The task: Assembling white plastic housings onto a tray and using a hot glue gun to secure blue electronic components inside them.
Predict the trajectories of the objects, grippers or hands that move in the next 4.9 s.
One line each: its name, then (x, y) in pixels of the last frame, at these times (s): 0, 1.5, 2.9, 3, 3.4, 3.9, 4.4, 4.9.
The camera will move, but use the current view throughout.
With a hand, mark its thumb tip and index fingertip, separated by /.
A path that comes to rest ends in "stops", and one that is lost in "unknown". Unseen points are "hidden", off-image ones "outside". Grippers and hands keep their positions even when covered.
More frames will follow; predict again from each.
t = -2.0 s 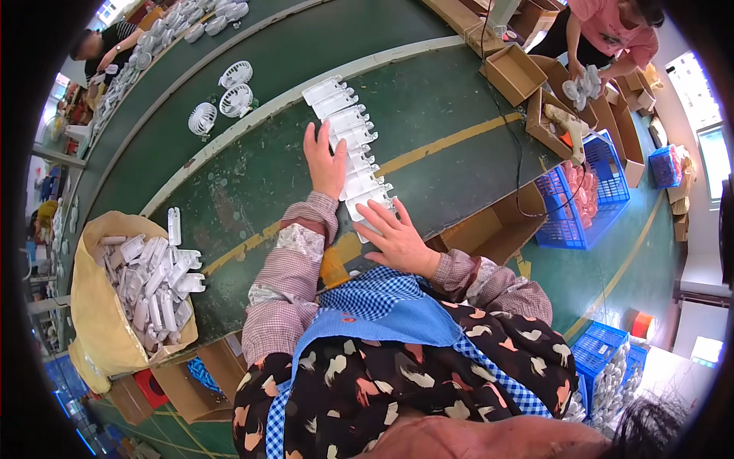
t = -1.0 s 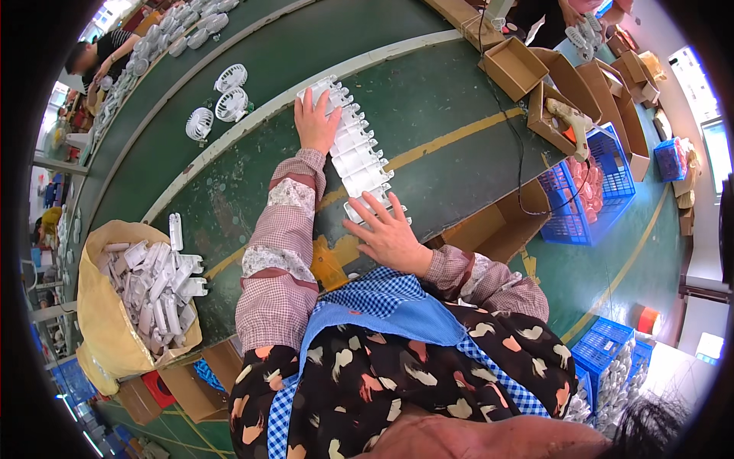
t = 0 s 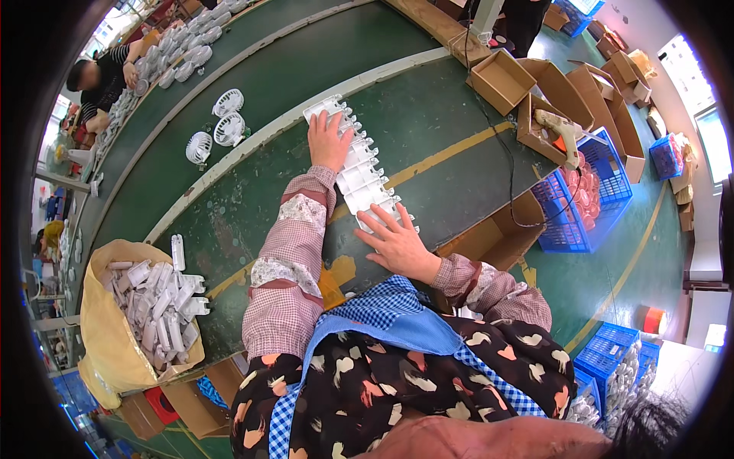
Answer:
row of white plastic housings: (359, 172) (366, 144) stops
bunch of white plastic housings: (164, 304) (164, 304) (168, 303) (169, 302) (179, 291) (192, 269) (209, 246) (218, 239)
left hand: (350, 132)/(340, 114) (194, 336)/(175, 340) (187, 324)/(170, 343) (186, 321)/(168, 339) (175, 304)/(160, 315) (187, 285)/(167, 283) (197, 260)/(177, 249) (203, 251)/(184, 238)
right hand: (372, 259)/(358, 232) (187, 264)/(165, 241) (143, 281)/(133, 264) (151, 292)/(135, 273) (159, 287)/(153, 281) (172, 260)/(174, 252) (189, 224)/(194, 216) (205, 203)/(210, 198)

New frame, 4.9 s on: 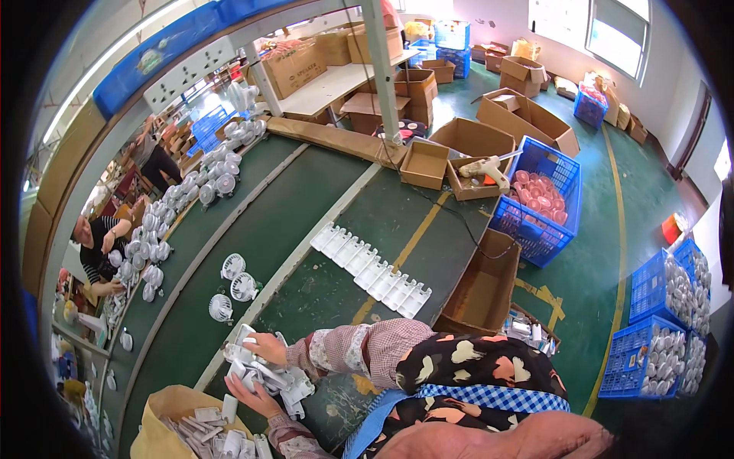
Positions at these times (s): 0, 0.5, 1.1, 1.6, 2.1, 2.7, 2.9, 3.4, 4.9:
white plastic housing: hidden (287, 322) (317, 284) (291, 287) (287, 279) (274, 287) (303, 297) (324, 278) (332, 305)
white plastic housing: hidden (276, 310) (276, 310) (276, 310) (276, 310) (274, 314) (281, 307) (299, 301) (324, 295)
white plastic housing: hidden hidden (290, 335) (297, 325) (287, 317) (290, 321) (291, 322) (288, 323) (313, 281)
left hand: (254, 381)/(232, 375) (251, 382)/(226, 377) (322, 334)/(302, 319) (323, 338)/(315, 332) (317, 326)/(303, 314) (322, 333)/(309, 319) (322, 335)/(311, 321) (319, 330)/(309, 323) (309, 285)/(302, 277)
right hand: (243, 343)/(245, 339) (283, 305)/(286, 312) (326, 283)/(321, 274) (305, 289)/(296, 278) (304, 281)/(299, 281) (293, 297)/(282, 304) (309, 304)/(302, 299) (341, 280)/(329, 277) (349, 295)/(341, 291)

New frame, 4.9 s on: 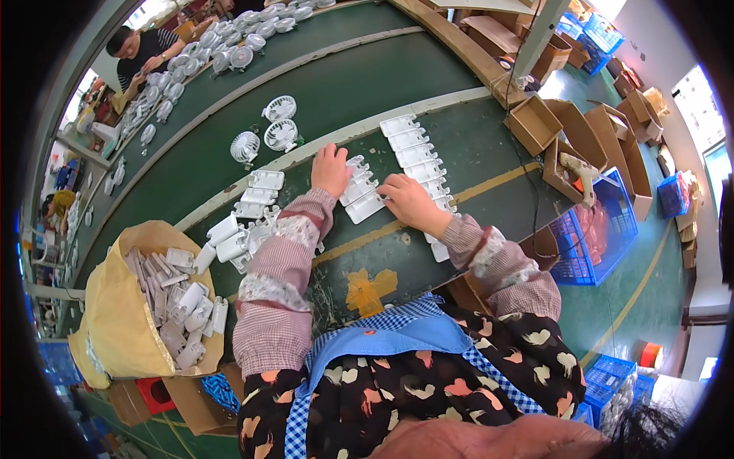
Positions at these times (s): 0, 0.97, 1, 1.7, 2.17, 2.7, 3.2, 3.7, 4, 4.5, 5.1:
row of white plastic housings: (424, 174) (427, 178) (428, 176) (446, 173) stops
white plastic housing: (365, 207) (379, 177) (380, 177) (400, 164) stops
white plastic housing: (358, 188) (376, 161) (376, 159) (396, 148) (387, 150) stops
white plastic housing: (353, 169) (364, 142) (363, 140) (386, 132) (380, 134) stops
white plastic housing: (266, 179) (266, 179) (266, 179) (266, 179) (266, 179) (266, 179) (266, 179) (304, 171) (323, 185) (344, 201) (357, 198)
white plastic housing: (259, 196) (259, 196) (259, 196) (259, 196) (259, 196) (259, 196) (259, 196) (288, 184) (294, 181) stops
white plastic housing: hidden hidden hidden hidden hidden (247, 213) (242, 211) (254, 204) (259, 186) (249, 192) (282, 186)
left hand: (347, 170)/(343, 159) (377, 168)/(371, 145) (379, 167)/(372, 144) (397, 159)/(389, 135) (441, 210)/(439, 180) (446, 197)/(435, 167) (259, 211)/(254, 204) (254, 214)/(254, 210) (261, 197)/(262, 195) (249, 198)/(250, 196) (274, 182)/(289, 174)
right hand: (386, 203)/(381, 195) (413, 234)/(407, 213) (414, 234)/(409, 213) (434, 233)/(431, 210) (444, 251)/(444, 228) (460, 238)/(458, 219) (313, 210)/(289, 202) (315, 197)/(303, 187) (333, 213)/(323, 194) (361, 223)/(353, 212) (363, 224)/(361, 213)

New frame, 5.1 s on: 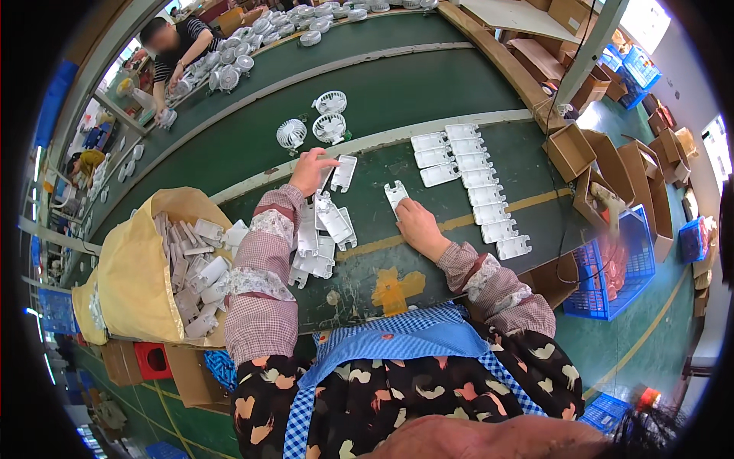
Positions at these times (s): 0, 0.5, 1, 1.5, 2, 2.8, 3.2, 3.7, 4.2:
white plastic housing: (398, 199) (401, 206) (405, 201) (416, 208) (425, 209) (442, 190) stops
white plastic housing: (343, 173) (343, 173) (342, 169) (345, 165) (328, 169) (408, 218) (451, 236) (460, 221) (460, 221)
white plastic housing: (326, 176) (315, 180) hidden hidden hidden (403, 197) (448, 215) (452, 204) (452, 204)
left hand: (317, 172)/(333, 166) (318, 166)/(322, 163) (329, 165)/(336, 155) (330, 165)/(331, 163) (312, 155)/(312, 158) (386, 212)/(385, 207) (434, 229)/(434, 225) (394, 200)/(396, 184) (333, 215)/(330, 205)
right hand: (399, 225)/(399, 214) (421, 233)/(410, 220) (409, 227)/(404, 219) (422, 227)/(413, 218) (422, 226)/(421, 226) (444, 207)/(440, 198) (483, 233)/(483, 223) (441, 246)/(437, 234) (358, 241)/(355, 228)

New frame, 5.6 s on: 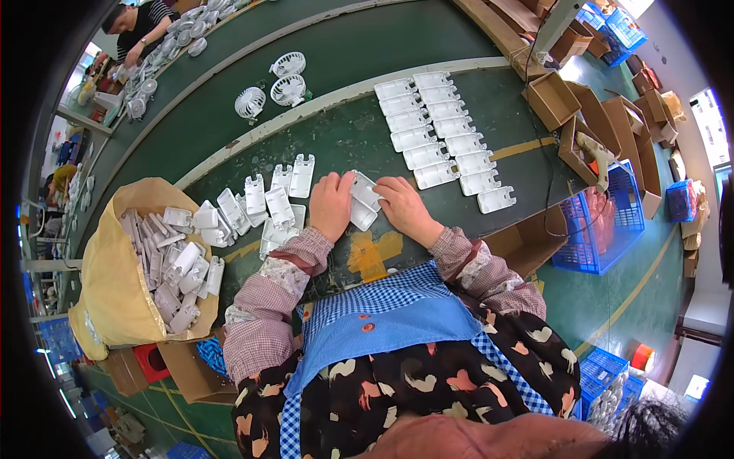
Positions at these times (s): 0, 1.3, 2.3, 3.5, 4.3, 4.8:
row of white plastic housings: (463, 140) (463, 140) (460, 141) (447, 134) stops
white plastic housing: (366, 190) (439, 214) (442, 193) stops
white plastic housing: (359, 213) (439, 236) (449, 214) stops
white plastic housing: (302, 176) (302, 176) (302, 176) (302, 176) (304, 172) (324, 153)
white plastic housing: hidden hidden hidden hidden (313, 191) (334, 172)
left hand: (349, 193)/(353, 179) (424, 226)/(423, 222) (415, 142)/(394, 115) (346, 157)/(311, 129) (326, 218)/(306, 199) (332, 220)/(315, 201)
right hand: (384, 202)/(377, 191) (477, 204)/(479, 193) (485, 198)/(497, 181) (450, 185)/(446, 156) (332, 169)/(327, 167) (349, 158)/(344, 146)

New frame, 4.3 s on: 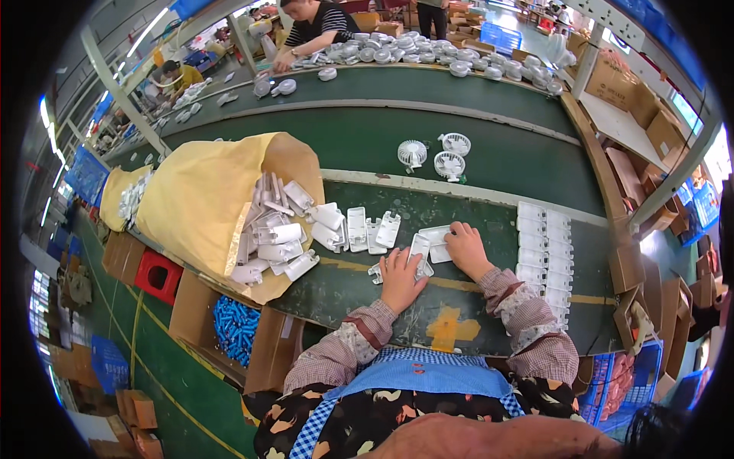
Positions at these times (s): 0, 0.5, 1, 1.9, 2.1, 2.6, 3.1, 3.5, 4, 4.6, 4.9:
white plastic housing: (436, 235) (465, 231) (473, 235) stops
white plastic housing: (442, 254) (466, 249) (474, 253) stops
white plastic housing: (388, 229) (388, 229) (384, 232) (480, 207) (486, 209) stops
white plastic housing: (375, 235) (375, 235) (374, 236) (477, 223) (473, 220) (482, 223) stops
white plastic housing: hidden (428, 256) (429, 262) (429, 262) (429, 262) (429, 257) (458, 296) (441, 287) (416, 281) stops
white plastic housing: hidden hidden hidden (410, 278) (410, 279) (411, 279) (428, 282) (416, 284) (387, 280) (394, 281) (395, 282)
white plastic housing: hidden hidden hidden (430, 282) (430, 282) (430, 282) (431, 278) (432, 275) (434, 272) (428, 264) (433, 272)
white plastic housing: hidden hidden hidden (398, 267) (399, 268) (402, 271) (417, 282) (394, 279) (366, 276) (376, 290) (375, 292)
left hand: (424, 280)/(419, 256) (429, 284)/(427, 262) (377, 255)/(371, 240) (385, 264)/(391, 247) (396, 277)/(407, 259) (395, 280)/(397, 273) (413, 285)/(423, 271) (405, 286)/(408, 278) (364, 269)/(365, 263) (373, 286)/(391, 268) (370, 286)/(401, 265)
right hand: (450, 246)/(448, 242) (468, 245)/(470, 234) (393, 240)/(382, 234) (486, 215)/(486, 212) (468, 234)/(467, 228) (436, 261)/(437, 259) (461, 302)/(465, 300) (444, 299)/(447, 287) (420, 288)/(433, 279) (420, 283)/(424, 271) (440, 285)/(441, 274)

